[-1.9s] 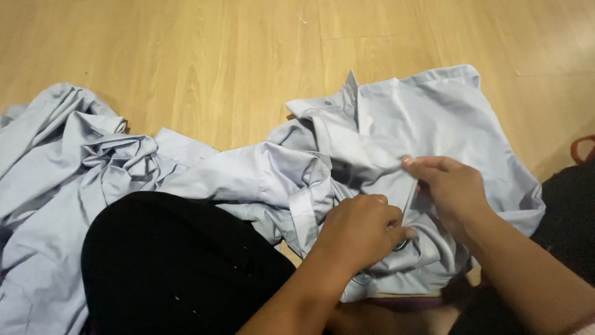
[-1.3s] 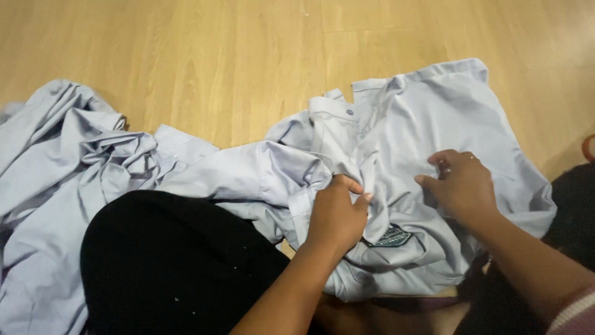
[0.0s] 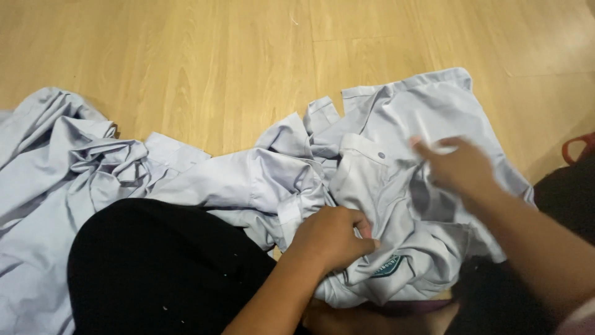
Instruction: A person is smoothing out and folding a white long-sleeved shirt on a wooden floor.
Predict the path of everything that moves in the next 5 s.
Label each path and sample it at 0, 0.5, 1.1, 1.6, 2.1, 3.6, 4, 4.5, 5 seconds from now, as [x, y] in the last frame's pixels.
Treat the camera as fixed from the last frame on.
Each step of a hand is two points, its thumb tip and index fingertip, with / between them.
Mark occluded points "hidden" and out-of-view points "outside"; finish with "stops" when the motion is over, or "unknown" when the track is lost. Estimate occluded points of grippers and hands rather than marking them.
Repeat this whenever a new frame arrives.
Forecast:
left hand: [379, 246]/[366, 243] [375, 184]/[363, 198] [383, 213]/[367, 208] [378, 197]/[369, 192] [369, 191]/[356, 183] [362, 198]/[353, 189] [379, 197]/[393, 180] [298, 166]/[253, 144] [335, 192]/[351, 166]
right hand: [414, 137]/[435, 148] [381, 169]/[382, 163] [398, 197]/[403, 195] [390, 218]/[395, 223] [375, 194]/[371, 196] [370, 208]/[367, 204] [385, 202]/[390, 214] [412, 176]/[410, 168] [349, 208]/[352, 143]

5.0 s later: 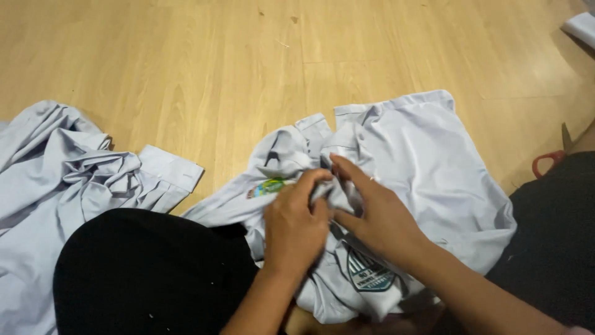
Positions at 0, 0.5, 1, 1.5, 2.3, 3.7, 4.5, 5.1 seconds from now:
white long-sleeved shirt with badges: [381, 200] [385, 201] [384, 190] [378, 189] [392, 195] stops
left hand: [318, 200]/[332, 175] [264, 201]/[271, 182] [314, 197]/[329, 164] [342, 172]/[349, 165] [325, 189]/[320, 162] [337, 170]/[324, 152] [345, 177]/[340, 175] [341, 191]/[365, 177]
right hand: [331, 215]/[334, 154] [375, 191]/[372, 189] [385, 196]/[369, 175] [356, 193]/[358, 122] [411, 198]/[402, 182] [385, 180]/[385, 178] [368, 191]/[382, 191] [369, 187]/[396, 202]

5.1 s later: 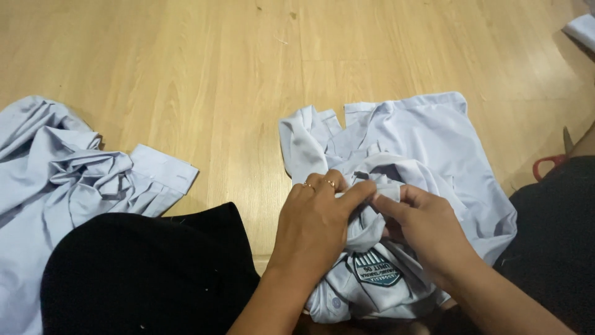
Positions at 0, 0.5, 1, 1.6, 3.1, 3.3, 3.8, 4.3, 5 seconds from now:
left hand: [344, 201]/[369, 187] [337, 200]/[366, 181] [348, 216]/[344, 202] [337, 209]/[342, 202] [339, 195]/[325, 201] [326, 196]/[326, 203] [315, 195]/[318, 199] [345, 212]/[333, 204] [335, 208]/[333, 210]
right hand: [373, 196]/[402, 214] [365, 198]/[403, 211] [372, 209]/[376, 224] [347, 202]/[356, 219] [338, 204]/[342, 217] [331, 206]/[337, 213] [323, 205]/[329, 200] [353, 200]/[358, 198] [352, 212]/[350, 206]

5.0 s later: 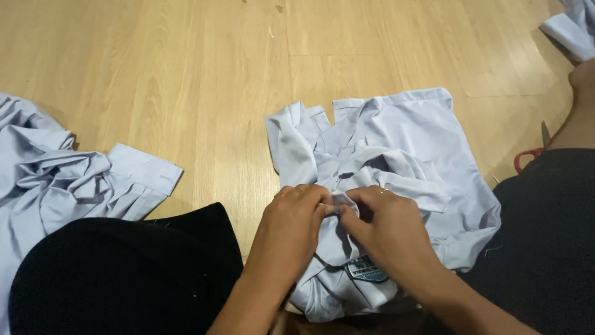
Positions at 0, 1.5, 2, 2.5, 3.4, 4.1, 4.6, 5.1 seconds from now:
left hand: [327, 207]/[326, 209] [311, 200]/[302, 200] [327, 196]/[318, 206] [357, 196]/[336, 194] [344, 194]/[336, 192] [319, 201]/[336, 188] [329, 200]/[325, 197] [335, 209]/[335, 208]
right hand: [345, 210]/[342, 204] [328, 212]/[333, 212] [341, 201]/[348, 212] [352, 202]/[348, 210] [351, 183]/[343, 178] [358, 188]/[347, 183] [351, 206]/[343, 196] [359, 215]/[362, 219]

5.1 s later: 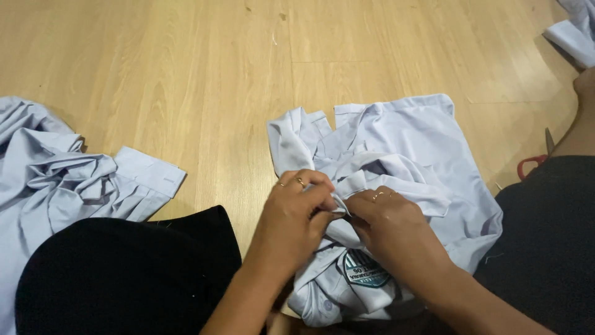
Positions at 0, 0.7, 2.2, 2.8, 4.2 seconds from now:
white long-sleeved shirt with badges: [381, 205] [382, 208] [361, 185] [357, 164] [342, 174]
left hand: [332, 212]/[332, 211] [267, 156]/[261, 164] [288, 184]/[277, 180] [293, 176]/[239, 138] [219, 176]/[221, 186]
right hand: [356, 219]/[359, 222] [402, 180]/[397, 175] [395, 229]/[389, 213] [504, 152]/[487, 156] [413, 258]/[419, 259]

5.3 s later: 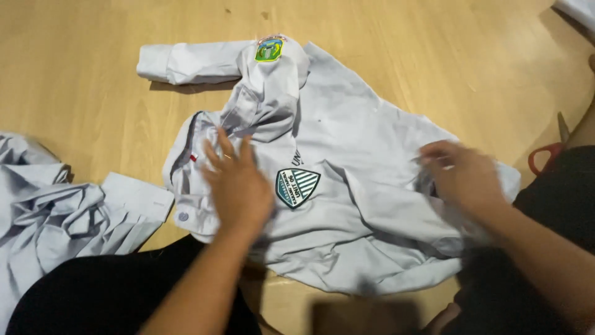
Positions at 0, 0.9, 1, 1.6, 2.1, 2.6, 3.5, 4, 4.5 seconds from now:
white long-sleeved shirt with badges: [335, 177] [320, 185] [318, 184] [314, 187] [310, 188] [311, 189] [323, 165] [321, 156] [319, 148]
left hand: [252, 176]/[246, 134] [280, 223]/[247, 166] [276, 228]/[251, 167] [277, 233]/[253, 171] [276, 235]/[252, 171] [277, 240]/[253, 171] [229, 117]/[214, 98] [206, 90]/[203, 104] [149, 83]/[128, 77]
right hand: [429, 159]/[421, 157] [421, 135]/[419, 132] [404, 131]/[396, 128] [373, 142]/[384, 142] [455, 124]/[448, 121] [369, 160]/[363, 138] [387, 130]/[388, 117] [418, 100]/[413, 81] [428, 84]/[451, 67]

